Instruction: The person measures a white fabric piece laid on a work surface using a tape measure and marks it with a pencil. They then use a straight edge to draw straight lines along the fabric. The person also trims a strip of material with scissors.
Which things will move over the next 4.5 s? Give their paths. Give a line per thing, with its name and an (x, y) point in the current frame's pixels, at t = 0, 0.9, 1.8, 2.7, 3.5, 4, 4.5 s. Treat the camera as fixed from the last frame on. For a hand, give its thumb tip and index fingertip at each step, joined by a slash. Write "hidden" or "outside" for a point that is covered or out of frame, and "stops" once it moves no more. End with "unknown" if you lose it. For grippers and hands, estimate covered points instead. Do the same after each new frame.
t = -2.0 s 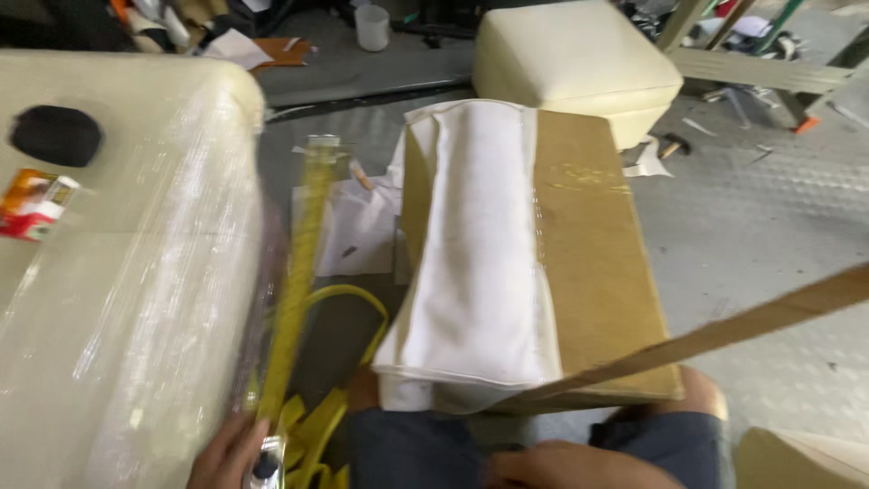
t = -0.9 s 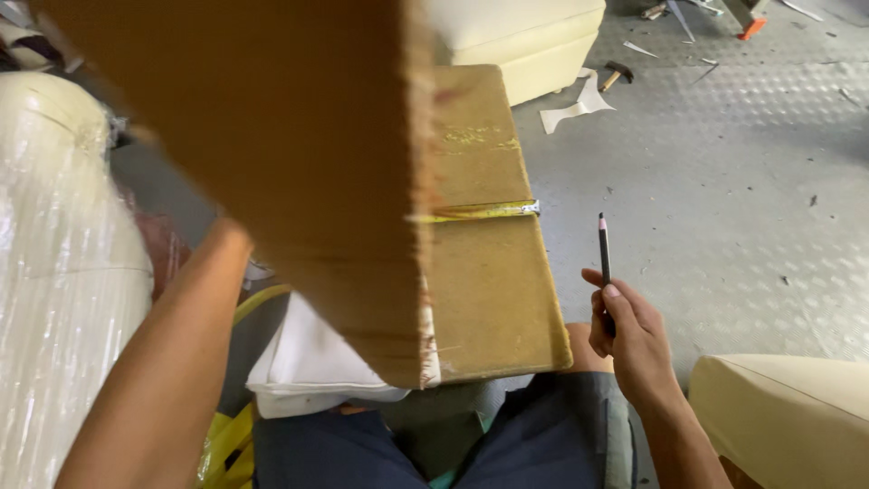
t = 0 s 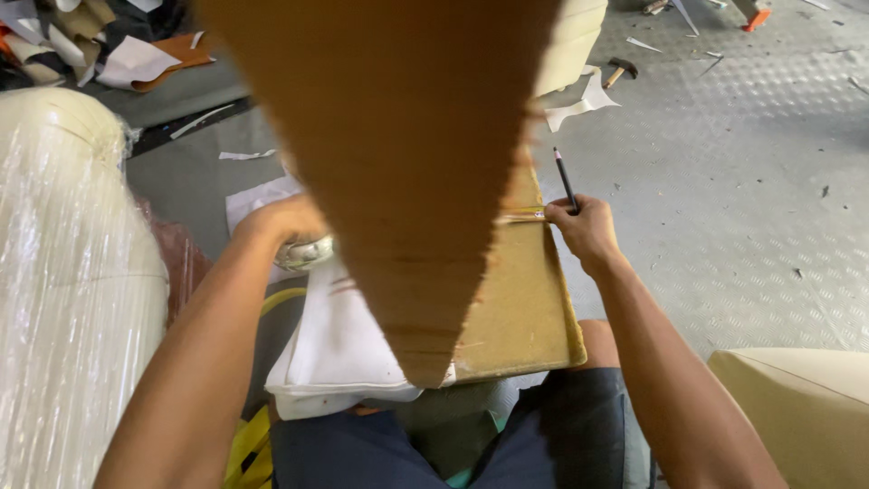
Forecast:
yellow tape measure with chrome case: (307, 251) (325, 250) (327, 248) (359, 239) (359, 248) stops
left hand: (357, 223)/(354, 220) (363, 221)/(356, 218) (359, 215)/(353, 215) (378, 208)/(358, 207) stops
right hand: (547, 210)/(552, 214) (559, 194)/(565, 190) (563, 198)/(568, 187) (553, 195)/(561, 205) stops

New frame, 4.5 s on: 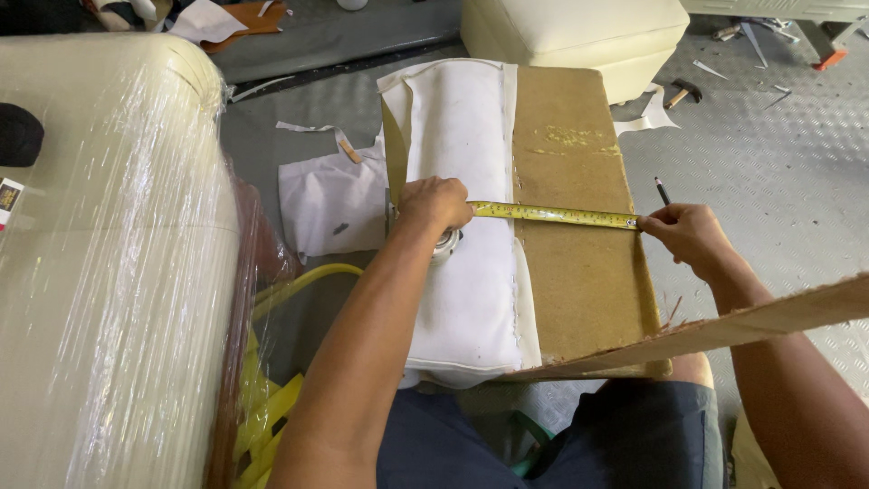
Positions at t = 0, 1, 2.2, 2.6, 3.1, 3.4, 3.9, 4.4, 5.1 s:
black pencil: (664, 197) (655, 205) (588, 187) (576, 204) (569, 211) (570, 217) (565, 222) (572, 225) (573, 228)
right hand: (640, 220)/(649, 230) (635, 224)/(637, 233) (549, 192)/(554, 188) (543, 208)/(545, 206) (536, 214)/(539, 210) (535, 213)/(533, 205) (532, 214)/(533, 204) (536, 218)/(529, 214) (538, 222)/(530, 217)

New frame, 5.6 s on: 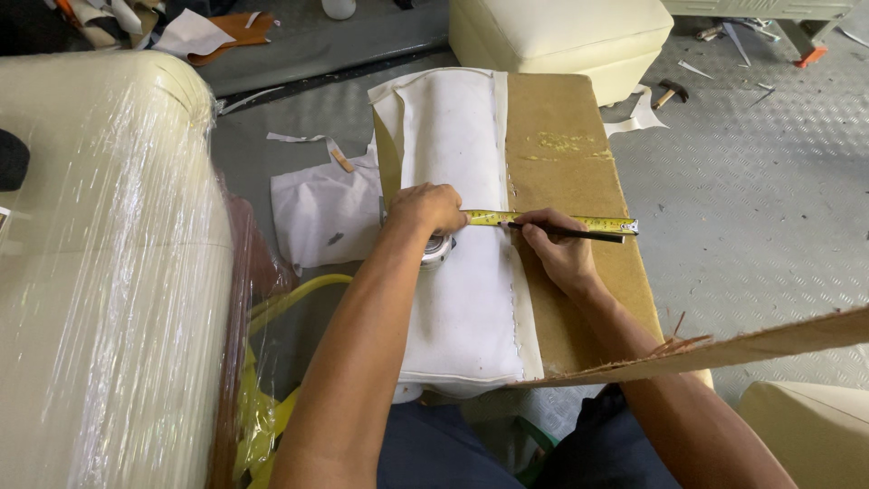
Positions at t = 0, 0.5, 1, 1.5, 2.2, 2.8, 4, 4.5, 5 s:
yellow tape measure with chrome case: (436, 247) (436, 247) (435, 247) (434, 247) (432, 250) (433, 250) (372, 257) (370, 228) (397, 134)
black pencil: (565, 232) (559, 234) (560, 235) (557, 234) (556, 236) (555, 238) (661, 319) (632, 294) (632, 304)
left hand: (466, 220)/(453, 221) (465, 221)/(454, 221) (464, 220)/(454, 221) (464, 221)/(453, 219) (464, 221)/(453, 223) (465, 222)/(455, 223) (412, 207)/(398, 225) (436, 176)/(418, 177) (446, 103)/(428, 109)
right hand: (528, 227)/(521, 222) (524, 231)/(518, 228) (523, 231)/(517, 229) (523, 231)/(517, 228) (522, 232)/(515, 229) (522, 235)/(515, 232) (637, 291)/(636, 270) (613, 279)/(620, 254) (606, 293)/(613, 268)

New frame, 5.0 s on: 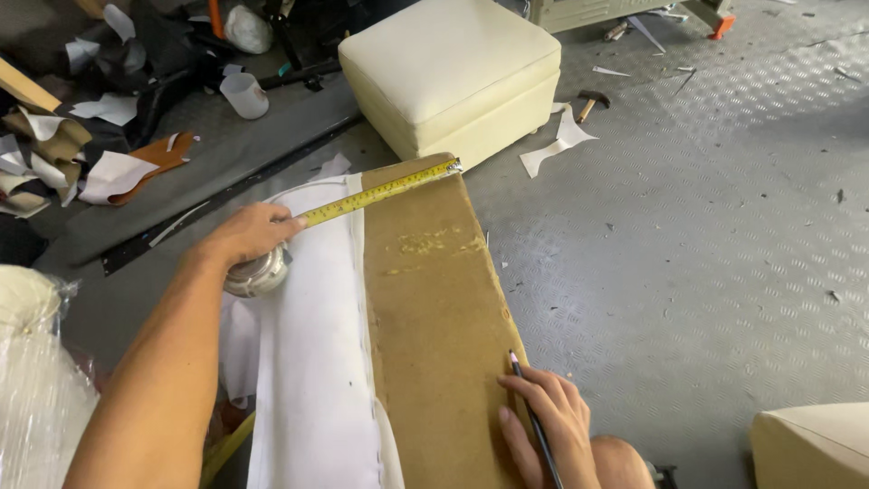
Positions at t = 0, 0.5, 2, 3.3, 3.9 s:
yellow tape measure with chrome case: (258, 270) (265, 248) (282, 228) stops
black pencil: (536, 421) (498, 266) (394, 181) stops
left hand: (302, 224)/(292, 230) (311, 207)/(300, 214) (317, 196)/(313, 188) stops
right hand: (506, 412)/(507, 379) (461, 248)/(455, 233) (366, 185)/(366, 182) stops

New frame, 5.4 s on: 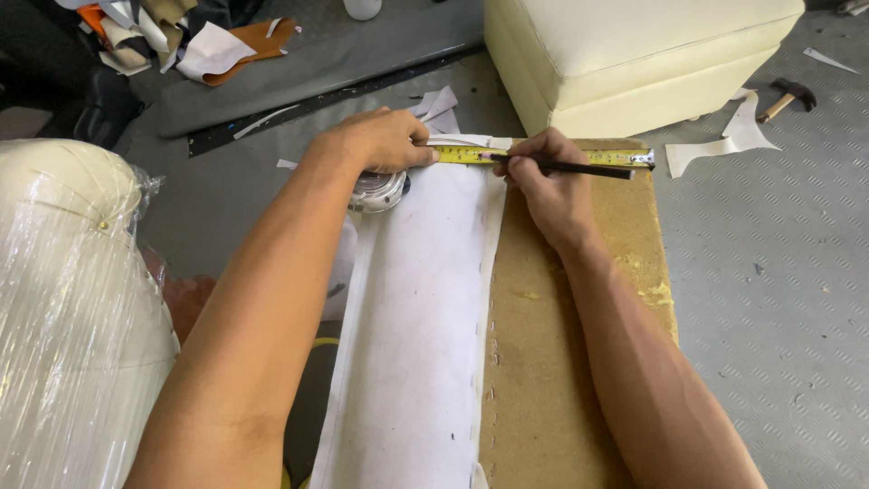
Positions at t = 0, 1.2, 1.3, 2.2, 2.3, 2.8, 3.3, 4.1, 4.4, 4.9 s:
yellow tape measure with chrome case: (379, 189) (329, 225) (278, 298) outside outside outside outside outside outside outside
black pencil: (561, 166) (563, 155) (552, 153) (631, 374) (625, 358) (638, 359) (649, 340) (639, 354) (635, 369) (641, 398)
left hand: (433, 159)/(425, 155) (337, 144)/(345, 167) (278, 213)/(291, 225) outside outside outside outside outside outside outside
right hand: (512, 162)/(508, 158) (542, 130)/(540, 120) (524, 133)/(530, 120) (605, 367)/(622, 328) (604, 358)/(619, 323) (612, 343)/(622, 317) (614, 330)/(631, 311) (609, 345)/(621, 326) (604, 358)/(616, 327) (614, 385)/(618, 354)

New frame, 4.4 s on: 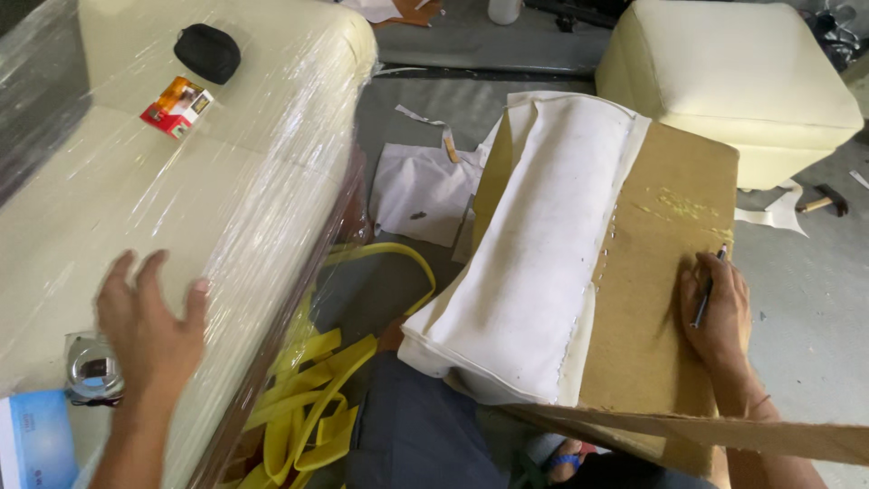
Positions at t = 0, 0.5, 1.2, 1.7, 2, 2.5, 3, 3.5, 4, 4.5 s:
black pencil: (709, 287) (712, 298) (714, 280) (709, 302) (720, 274) (709, 302) stops
long brown cardboard strip: (720, 432) (720, 432) (763, 304) (771, 403) (766, 301) (758, 374) (743, 417) (729, 417) (725, 429) (724, 429)
left hand: (203, 290)/(160, 259) (507, 399)/(502, 365) (595, 418)/(563, 404) (592, 429)/(577, 412) (596, 417)/(566, 411) (594, 425)/(569, 416) (578, 416)/(575, 390) (542, 393)/(542, 386) (568, 428)/(558, 410) (553, 422)/(558, 390)
right hand: (688, 276)/(703, 257) (695, 287)/(706, 267) (685, 294)/(698, 275) (695, 293)/(704, 275) (686, 295)/(698, 277) (696, 289)/(705, 278) stops

